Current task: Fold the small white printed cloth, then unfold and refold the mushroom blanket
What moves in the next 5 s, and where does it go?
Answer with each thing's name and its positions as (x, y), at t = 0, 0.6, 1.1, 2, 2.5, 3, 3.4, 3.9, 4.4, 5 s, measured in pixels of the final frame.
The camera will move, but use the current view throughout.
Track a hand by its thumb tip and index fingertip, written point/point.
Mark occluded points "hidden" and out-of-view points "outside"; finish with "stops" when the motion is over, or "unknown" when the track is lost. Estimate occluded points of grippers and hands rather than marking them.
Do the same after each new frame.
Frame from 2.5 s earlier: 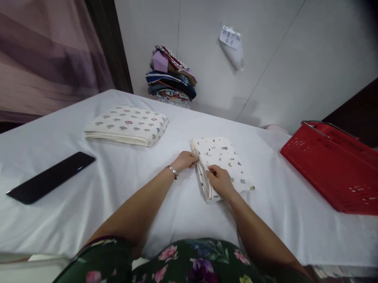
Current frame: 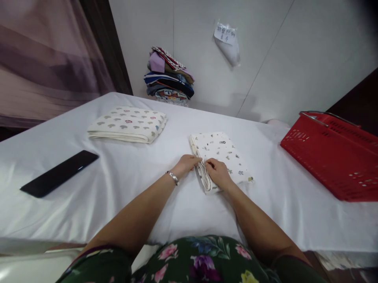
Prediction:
left hand: (202, 159)/(197, 165) (202, 160)/(196, 165) (199, 162)/(196, 164) (200, 149)/(195, 153) (198, 148)/(196, 151) (196, 145)/(194, 146) (196, 143)/(193, 144) (195, 152)/(193, 156) (205, 183)/(203, 185) (206, 187)/(204, 187)
right hand: (207, 164)/(204, 166) (206, 164)/(205, 167) (208, 162)/(206, 168) (206, 166)/(203, 168) (206, 166)/(202, 168) (205, 166)/(202, 169) (206, 167)/(202, 169) (203, 166)/(202, 168) (205, 169)/(202, 167) (217, 182)/(214, 184)

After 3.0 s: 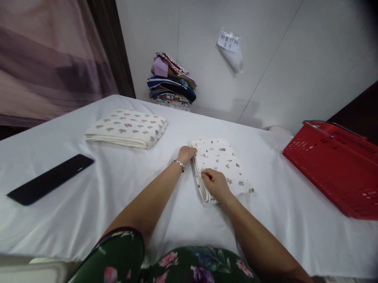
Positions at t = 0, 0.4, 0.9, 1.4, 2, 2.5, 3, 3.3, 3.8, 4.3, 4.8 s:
left hand: (197, 151)/(194, 153) (196, 150)/(193, 151) (195, 160)/(193, 164) (204, 194)/(202, 196) (205, 199)/(203, 198) (211, 196)/(206, 201) (208, 194)/(201, 201) (198, 164)/(194, 165) (198, 147)/(189, 142) (197, 142)/(191, 133) (202, 147)/(201, 141)
right hand: (205, 176)/(201, 178) (206, 176)/(202, 178) (202, 176)/(201, 177) (204, 179)/(201, 176) (217, 193)/(214, 196) (214, 194)/(213, 197) (213, 192)/(212, 197) (212, 192)/(212, 196) (212, 193)/(210, 195) stops

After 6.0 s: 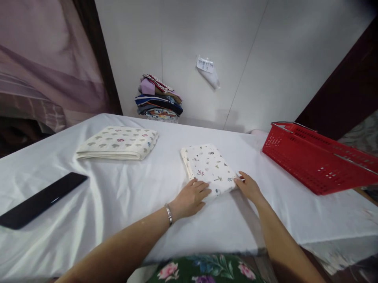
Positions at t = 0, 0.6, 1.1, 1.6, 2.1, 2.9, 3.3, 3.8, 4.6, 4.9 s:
small white printed cloth: (208, 168) (208, 174) (208, 175) (208, 174) (208, 174) (208, 174) (207, 174) (207, 176) (203, 182) (205, 183)
left hand: (203, 204)/(212, 194) (194, 209)/(201, 198) (203, 196)/(203, 183) (202, 196)/(203, 181) (202, 195)/(203, 181) (201, 194)/(203, 182) (190, 178)/(188, 169) (188, 181)/(183, 167) (187, 180)/(184, 172) (187, 180)/(184, 173)
right hand: (236, 179)/(238, 173) (232, 189)/(233, 175) (193, 161)/(192, 154) (188, 155)/(188, 149) (197, 153)/(196, 147) (225, 172)/(228, 164) (229, 183)/(234, 175) (228, 190)/(231, 179) (199, 154)/(200, 150) (192, 152)/(193, 148)

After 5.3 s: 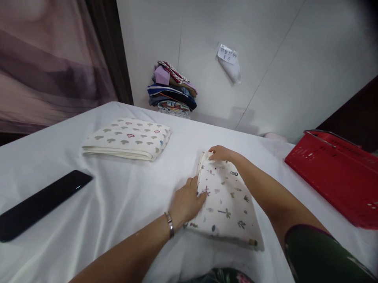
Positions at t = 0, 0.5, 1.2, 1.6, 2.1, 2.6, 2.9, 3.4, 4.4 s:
right hand: (210, 158)/(208, 154) (208, 156)/(204, 152) (207, 154)/(202, 152) (200, 161)/(202, 151) (213, 165)/(215, 155) (220, 170)/(222, 160) (228, 172)/(230, 162) (235, 182)/(238, 173) (244, 240)/(239, 215)

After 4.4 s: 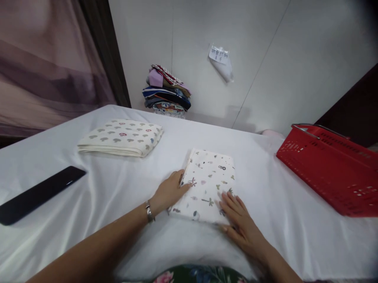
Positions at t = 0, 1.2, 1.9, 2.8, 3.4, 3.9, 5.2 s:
left hand: (190, 184)/(186, 173) (176, 210)/(192, 205) (173, 210)/(191, 201) (175, 211)/(188, 205) (173, 209)/(186, 206) (180, 211)/(186, 207) (173, 208)/(186, 205)
right hand: (224, 227)/(219, 204) (234, 231)/(218, 216) (238, 228)/(225, 217) (217, 224)/(208, 203) (188, 188)/(187, 170) (183, 169)/(185, 157) (210, 165)/(212, 156)

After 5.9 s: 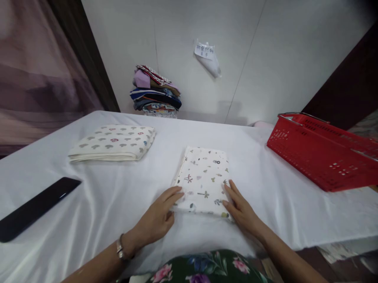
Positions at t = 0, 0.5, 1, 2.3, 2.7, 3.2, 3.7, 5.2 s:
small white printed cloth: (203, 178) (204, 178) (219, 182) (204, 169) (204, 168) (208, 168) (206, 167) (204, 164)
left hand: (167, 211)/(182, 194) (181, 181)/(174, 179) (196, 190)/(194, 191) (181, 148)/(178, 151) (179, 145)/(178, 151) (176, 151)/(175, 152) (176, 151)/(175, 152) (174, 152)/(175, 148)
right hand: (225, 202)/(225, 184) (231, 195)/(234, 184) (250, 187)/(249, 177) (205, 144)/(204, 140) (212, 154)/(209, 149) (179, 152)/(180, 153) (178, 152)/(178, 155) (220, 191)/(213, 184)

